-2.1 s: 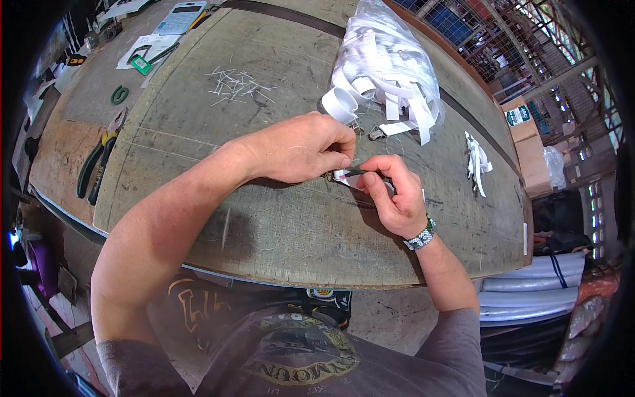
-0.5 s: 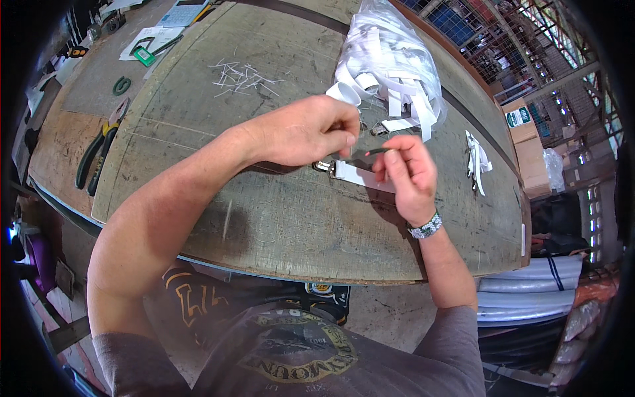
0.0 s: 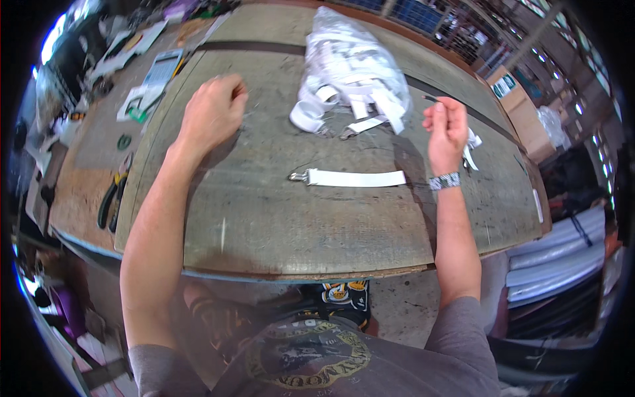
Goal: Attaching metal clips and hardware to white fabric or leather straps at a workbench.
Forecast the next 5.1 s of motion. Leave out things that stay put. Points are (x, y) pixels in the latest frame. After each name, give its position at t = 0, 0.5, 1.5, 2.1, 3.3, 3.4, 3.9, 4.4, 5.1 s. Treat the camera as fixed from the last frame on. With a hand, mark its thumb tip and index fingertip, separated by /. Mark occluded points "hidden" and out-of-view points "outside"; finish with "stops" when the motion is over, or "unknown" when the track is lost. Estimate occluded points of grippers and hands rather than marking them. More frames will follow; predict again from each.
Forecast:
white strap with metal clip: (352, 179) (352, 179) (436, 41) (478, 140) hidden hidden hidden hidden hidden
curled white strap with metal clip: (307, 118) (307, 118) (307, 118) (307, 118) (276, 93) (279, 83) (359, 157) (326, 176) (322, 172)
small dark curved burning stick: (432, 98) (411, 103) hidden (404, 106) (403, 108) (405, 109) (404, 104) (410, 107) (353, 150)
left hand: (242, 94)/(236, 92) (227, 116)/(209, 93) (409, 39)/(394, 64) (459, 45)/(447, 36) (295, 95)/(274, 92) (296, 84)/(271, 86) (352, 159)/(346, 156) (309, 175)/(303, 165) (312, 171)/(321, 162)
right hand: (434, 106)/(432, 102) (417, 108)/(415, 106) (402, 103)/(399, 103) (392, 110)/(392, 109) (411, 113)/(410, 111) (413, 113)/(412, 111) (411, 109)/(410, 107) (416, 111)/(415, 108) (364, 147)/(357, 146)

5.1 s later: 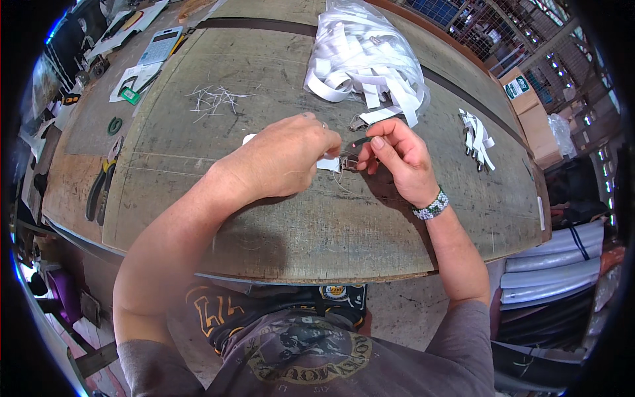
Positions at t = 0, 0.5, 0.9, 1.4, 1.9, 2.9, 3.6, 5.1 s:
curled white strap with metal clip: (326, 164) (250, 149) (329, 164) (328, 165) stops
small dark curved burning stick: (362, 141) (364, 139) (360, 146) (360, 148) (356, 149) (352, 151) (351, 152) (360, 141)
left hand: (316, 162)/(326, 152) (340, 165)/(335, 157) (340, 151)/(328, 150) (342, 142)/(325, 146) (344, 132)/(328, 140) (346, 131)/(330, 136) (346, 131)/(329, 138) (342, 120)/(327, 129)
right hand: (375, 139)/(368, 137) (377, 137)/(369, 135) (374, 146)/(368, 142) (371, 148)/(367, 144) (364, 149)/(362, 145) (362, 151)/(360, 147) (360, 154)/(358, 149) (370, 141)/(366, 138)

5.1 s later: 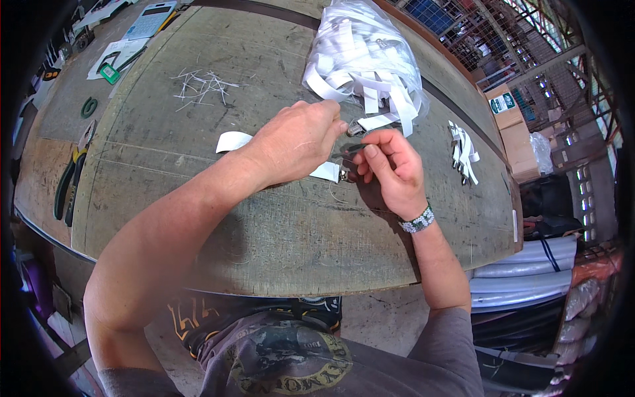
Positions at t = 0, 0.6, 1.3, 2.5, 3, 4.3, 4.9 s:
curled white strap with metal clip: (325, 172) (306, 147) (314, 173) (327, 174) stops
small dark curved burning stick: (356, 148) (366, 148) (356, 145) (352, 167) (348, 168) (344, 173) (344, 173)
left hand: (342, 125)/(323, 132) (254, 49)/(241, 54) (326, 187)/(328, 163) (338, 161)/(324, 157) stops
right hand: (368, 149)/(363, 145) (378, 147)/(371, 144) (369, 144)/(360, 142) (361, 169)/(359, 163) (354, 174)/(354, 166) stops

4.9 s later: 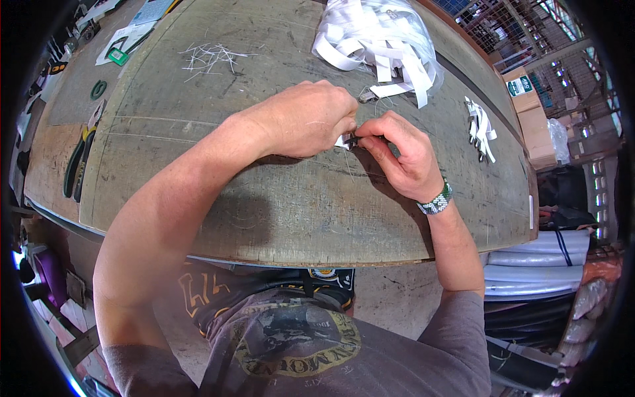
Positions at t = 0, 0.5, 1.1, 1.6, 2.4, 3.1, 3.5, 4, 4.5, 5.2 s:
curled white strap with metal clip: (342, 142) (335, 139) (317, 120) (317, 120) (341, 129) (353, 121) (359, 131) (360, 136) (328, 155) (327, 148)
small dark curved burning stick: (356, 139) (374, 120) (371, 126) (380, 121) (407, 89) (476, 104) (522, 240) (495, 243) (528, 205) (358, 134)
left hand: (348, 124)/(334, 123) (349, 97)/(333, 104) (329, 64)/(315, 79) (227, 16)/(217, 22) (349, 108)/(318, 100) (329, 127)/(333, 119) (332, 132)/(336, 128) (327, 130)/(334, 133) (305, 144)/(303, 134) (309, 147)/(314, 133)
right hand: (364, 144)/(363, 135) (386, 123)/(380, 118) (385, 128)/(378, 125) (393, 123)/(385, 118) (420, 95)/(411, 90) (483, 117)/(481, 110) (523, 242)/(520, 241) (499, 246)/(497, 247) (529, 214)/(527, 205) (371, 131)/(359, 134)

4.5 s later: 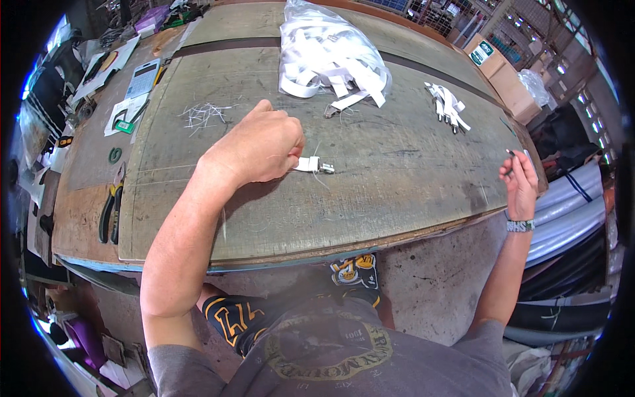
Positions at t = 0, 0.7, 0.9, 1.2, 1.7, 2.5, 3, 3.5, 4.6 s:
small dark curved burning stick: (511, 153) (328, 142) (333, 144) (334, 145) (327, 137) (326, 140) (326, 138) (323, 142) (321, 142)
left hand: (291, 162)/(288, 155) (295, 164)/(296, 152) (291, 158)/(294, 147) (302, 149)/(303, 139) (310, 132)/(298, 136) (314, 130)/(304, 137) stops
right hand: (515, 161)/(511, 154) (337, 137)/(329, 142) (341, 137)/(332, 142) (343, 138)/(332, 142) (336, 135)/(329, 135) (334, 140)/(330, 136) (334, 137)/(331, 133) (330, 140)/(325, 137) (329, 143)/(324, 137)

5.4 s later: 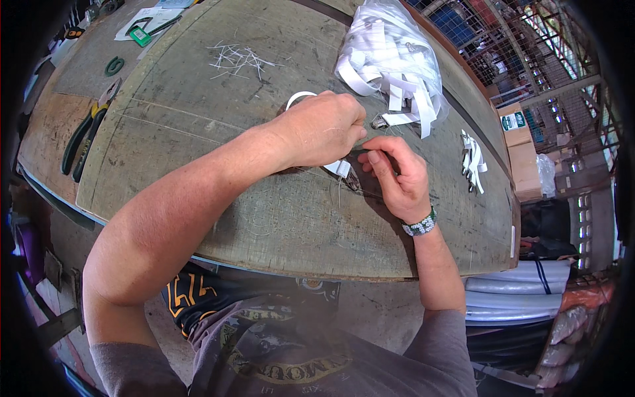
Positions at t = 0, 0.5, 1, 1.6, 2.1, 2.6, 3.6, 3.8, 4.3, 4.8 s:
curled white strap with metal clip: (338, 169) (333, 165) (345, 155) (345, 155) (342, 140) (351, 160) (339, 155) (342, 156) (353, 118) (363, 117)
small dark curved burning stick: (361, 151) (360, 165) (352, 172) (363, 157) (408, 131) (398, 128) (396, 126) (396, 128) (403, 126) (405, 125)
left hand: (361, 131)/(343, 135) (361, 122)/(344, 123) (342, 30)/(335, 47) (264, 34)/(257, 25) (326, 148)/(348, 137) (347, 150)/(357, 138) (332, 160)/(325, 150) (338, 161)/(339, 149) (342, 156)/(340, 149) (336, 150)/(349, 139)
right hand: (370, 154)/(367, 147) (375, 164)/(369, 159) (370, 171)/(364, 165) (379, 161)/(370, 153) (421, 137)/(407, 129) (410, 133)/(397, 126) (409, 131)/(396, 126) (408, 132)/(395, 127) (416, 131)/(401, 126) (418, 131)/(404, 125)

